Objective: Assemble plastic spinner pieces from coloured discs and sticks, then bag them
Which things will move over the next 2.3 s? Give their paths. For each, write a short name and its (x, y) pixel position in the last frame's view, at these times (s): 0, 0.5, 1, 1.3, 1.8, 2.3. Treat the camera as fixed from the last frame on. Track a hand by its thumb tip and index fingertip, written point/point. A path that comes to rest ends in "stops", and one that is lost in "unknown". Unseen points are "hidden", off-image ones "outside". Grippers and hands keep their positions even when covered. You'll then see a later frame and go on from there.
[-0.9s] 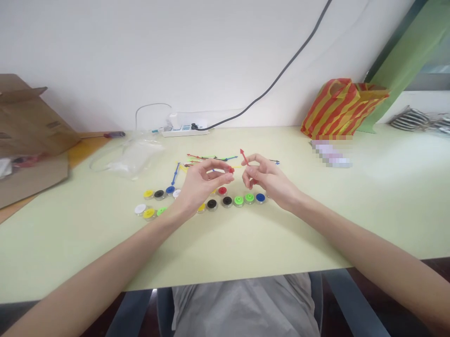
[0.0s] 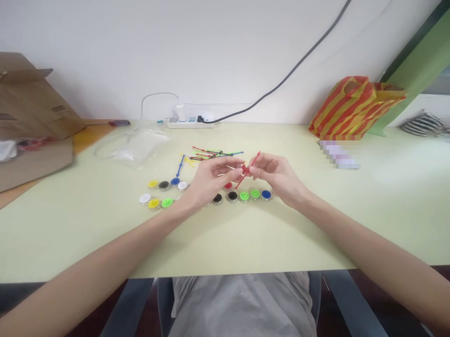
red disc: (244, 169) (246, 170) (249, 173) (251, 173) (250, 165) (292, 139)
red arrow stick: (247, 169) (251, 170) (253, 174) (254, 175) (253, 165) (291, 136)
left hand: (247, 171)/(247, 164) (245, 172)/(246, 164) (247, 176)/(247, 172) (248, 179)/(247, 173) (251, 176)/(247, 164) (235, 162)/(239, 151)
right hand: (247, 167)/(251, 171) (246, 169)/(250, 170) (248, 171)/(253, 173) (248, 174)/(256, 176) (247, 168)/(251, 168) (292, 144)/(288, 144)

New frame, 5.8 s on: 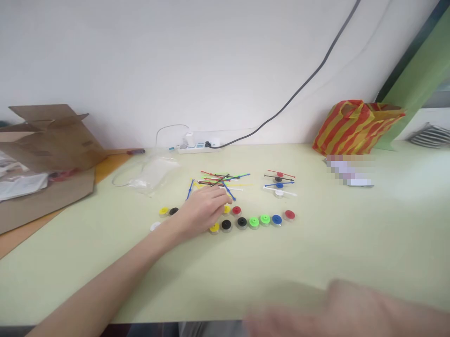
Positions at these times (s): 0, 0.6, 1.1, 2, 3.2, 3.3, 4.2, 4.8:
red disc: (236, 211) (239, 208) (236, 197) (212, 186) (209, 176) (219, 177) (211, 168) (198, 160)
red arrow stick: hidden hidden hidden hidden hidden hidden (218, 182) (208, 183)
blue arrow stick: (230, 192) (230, 192) (230, 192) (230, 192) (236, 174) (245, 169) (239, 193) (238, 194)
left hand: (225, 202)/(232, 208) (222, 197)/(235, 196) (233, 204)/(241, 188) (220, 189)/(222, 180) (219, 177)/(218, 176) (230, 179)/(228, 177) (212, 172)/(213, 167) (200, 164)/(200, 157)

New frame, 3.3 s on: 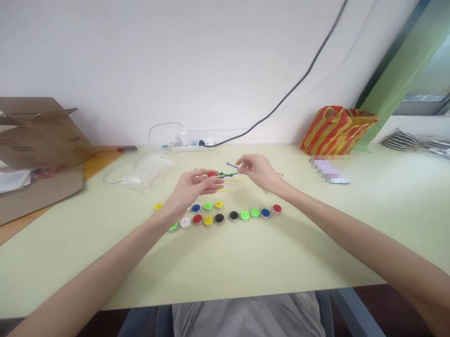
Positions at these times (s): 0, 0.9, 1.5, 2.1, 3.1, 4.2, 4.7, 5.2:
red disc: (211, 174) (203, 166) (191, 158) (200, 163) (242, 198) (244, 200) stops
red arrow stick: hidden (210, 179) (201, 181) (213, 158) (258, 192) (249, 200) stops
blue arrow stick: (236, 167) (230, 188) stops
left hand: (221, 176)/(220, 174) (204, 170)/(205, 165) (192, 162)/(193, 156) (203, 167)/(202, 161) (245, 203)/(245, 197) (246, 206)/(244, 203) (244, 205)/(246, 206) (237, 204)/(245, 208)
right hand: (239, 170)/(236, 170) (234, 186)/(233, 190) (206, 177)/(206, 179) (212, 150)/(214, 152) (254, 194)/(255, 194) (249, 203)/(251, 201) (247, 205)/(252, 199) (243, 205)/(252, 203)

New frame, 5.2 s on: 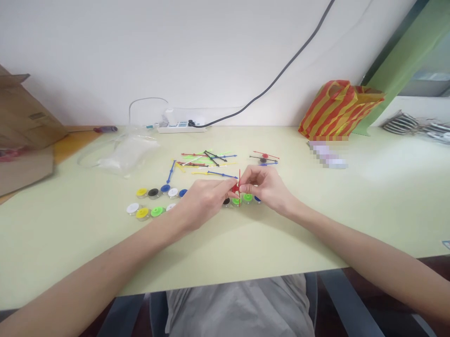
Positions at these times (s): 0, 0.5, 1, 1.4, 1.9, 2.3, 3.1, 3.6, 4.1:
red disc: (235, 188) (235, 182) (249, 162) (264, 178) (262, 178) hidden hidden (262, 179) (262, 179)
red arrow stick: (239, 187) (239, 180) (250, 156) (263, 175) (261, 175) hidden hidden (259, 177) (259, 177)
yellow disc: (209, 191) (209, 191) (209, 191) (209, 191) (209, 191) (209, 191) (216, 181) (193, 149) hidden
left hand: (227, 189)/(236, 194) (234, 186)/(233, 189) (232, 183)/(235, 168) (221, 180)/(233, 168) (215, 175)/(226, 167) (185, 150)/(193, 142) (193, 151)/(201, 152) (193, 145)/(196, 146) (177, 136)/(175, 136)
right hand: (233, 190)/(243, 188) (235, 183)/(241, 183) (253, 164)/(250, 166) (269, 179)/(265, 180) (266, 179)/(263, 180) (240, 173)/(234, 176) (220, 183)/(224, 183) (196, 154)/(197, 151) (203, 172)/(203, 175)

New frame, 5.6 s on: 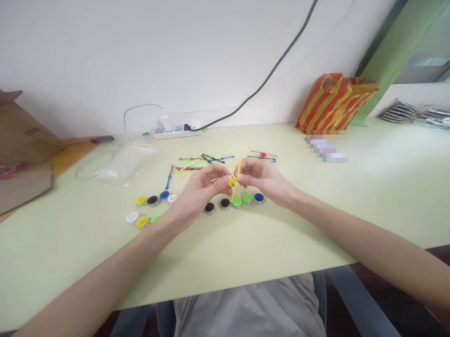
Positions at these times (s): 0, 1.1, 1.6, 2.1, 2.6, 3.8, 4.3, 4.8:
yellow disc: (233, 182) (233, 181) (234, 184) (234, 172) (201, 170) (260, 122) (262, 140) (263, 152)
yellow arrow stick: (236, 180) (234, 183) (236, 187) (236, 168) (201, 166) (249, 122) (264, 149) (264, 150)
left hand: (234, 178)/(233, 179) (233, 183)/(234, 177) (233, 187)/(234, 179) (234, 177)/(230, 166) (204, 156)/(203, 159) (226, 173)/(218, 146) (224, 178)/(221, 160) (162, 135)/(156, 124)
right hand: (233, 179)/(240, 180) (233, 180)/(241, 181) (234, 182)/(245, 179) (233, 159)/(237, 162) (205, 169)/(208, 170) (244, 127)/(244, 126) (265, 151)/(267, 150) (277, 145)/(275, 144)

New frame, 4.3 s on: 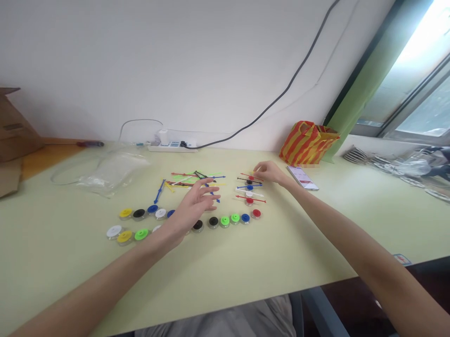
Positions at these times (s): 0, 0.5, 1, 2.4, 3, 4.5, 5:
red disc: (250, 200) (250, 200) (250, 200) hidden hidden (245, 190) (242, 188)
red arrow stick: (251, 198) (251, 198) (251, 198) hidden hidden (241, 188) (240, 187)
yellow disc: (252, 166) (253, 176) (253, 176) hidden hidden hidden hidden
small clear plastic bag: hidden hidden (128, 164) (211, 192) (218, 183) (223, 201) (225, 201)
left hand: (218, 197)/(215, 181) (168, 154)/(164, 143) (126, 175)/(131, 175) (216, 187)/(216, 168) (201, 177)/(202, 175) (205, 203)/(220, 207) (215, 207)/(230, 204)
right hand: (254, 175)/(255, 174) (265, 171)/(263, 170) (277, 176)/(274, 174) (227, 180)/(227, 156) (239, 176)/(240, 166) (250, 191)/(252, 195) (249, 184)/(250, 189)

